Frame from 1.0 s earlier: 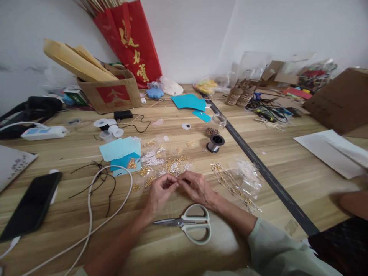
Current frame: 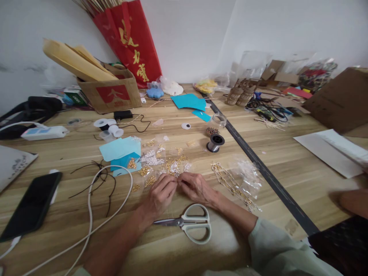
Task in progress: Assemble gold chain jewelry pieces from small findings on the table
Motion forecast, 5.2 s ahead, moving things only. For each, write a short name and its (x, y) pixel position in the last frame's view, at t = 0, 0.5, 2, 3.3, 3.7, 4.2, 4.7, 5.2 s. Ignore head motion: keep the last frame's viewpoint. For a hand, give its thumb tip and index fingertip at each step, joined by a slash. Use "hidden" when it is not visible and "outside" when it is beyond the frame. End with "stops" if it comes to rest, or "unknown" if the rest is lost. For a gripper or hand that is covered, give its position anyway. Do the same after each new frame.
left hand: (175, 185)/(180, 190) (175, 182)/(178, 185) (176, 182)/(178, 183) (175, 180)/(177, 182) (175, 181)/(177, 182) (175, 181)/(177, 184) stops

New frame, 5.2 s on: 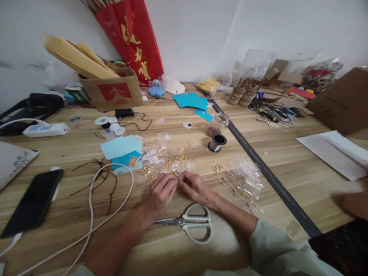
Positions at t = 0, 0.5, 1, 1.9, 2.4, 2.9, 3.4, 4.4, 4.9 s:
right hand: (180, 183)/(181, 186) (180, 183)/(181, 186) (180, 183)/(181, 186) (180, 184)/(180, 186) (180, 184)/(181, 186) (179, 183)/(181, 185) (181, 183)/(179, 184) (182, 182)/(182, 175) (182, 181)/(180, 183)

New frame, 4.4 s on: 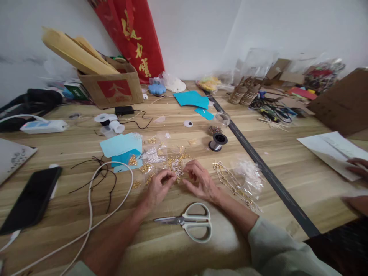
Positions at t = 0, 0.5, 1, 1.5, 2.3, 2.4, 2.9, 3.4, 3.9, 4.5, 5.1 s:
left hand: (176, 177)/(176, 180) (175, 177)/(175, 179) (176, 179)/(175, 181) (176, 177)/(175, 179) (178, 182)/(178, 184) (178, 183)/(178, 184) (177, 184)/(177, 188) (178, 179)/(176, 180) (179, 178)/(177, 180) (181, 181)/(177, 177) (177, 179)/(180, 180)
right hand: (182, 181)/(182, 174) (182, 180)/(180, 182) (181, 180)/(180, 183) (181, 180)/(180, 184) (181, 186)/(178, 187) (181, 186)/(178, 187) (181, 185)/(179, 187) (179, 181)/(178, 181) stops

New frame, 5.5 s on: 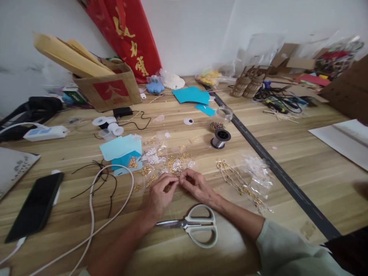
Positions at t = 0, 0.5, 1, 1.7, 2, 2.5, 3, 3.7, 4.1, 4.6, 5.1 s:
left hand: (178, 181)/(181, 184) (178, 181)/(180, 184) (179, 183)/(180, 185) (180, 183)/(180, 185) (178, 183)/(178, 186) (178, 182)/(180, 186) (172, 179)/(174, 182) (173, 174)/(175, 178) (176, 176)/(177, 180) (179, 181)/(177, 179) (178, 181)/(175, 181)

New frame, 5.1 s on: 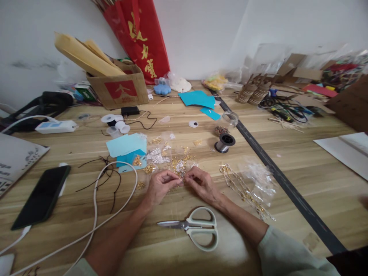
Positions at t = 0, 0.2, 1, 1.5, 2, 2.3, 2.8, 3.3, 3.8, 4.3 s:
left hand: (182, 181)/(178, 181) (182, 181)/(178, 182) (180, 180)/(178, 188) (177, 185)/(177, 192) (177, 181)/(176, 189) (179, 178)/(179, 184) (182, 180)/(183, 182) (182, 181)/(178, 177) (180, 180)/(179, 176) (182, 180)/(181, 180)
right hand: (186, 179)/(185, 182) (186, 178)/(186, 182) (187, 178)/(189, 181) (185, 180)/(186, 185) (187, 178)/(187, 182) (189, 174)/(189, 178) (191, 171)/(192, 176) (180, 190)/(182, 179) (182, 182)/(182, 182) (185, 179)/(184, 180)

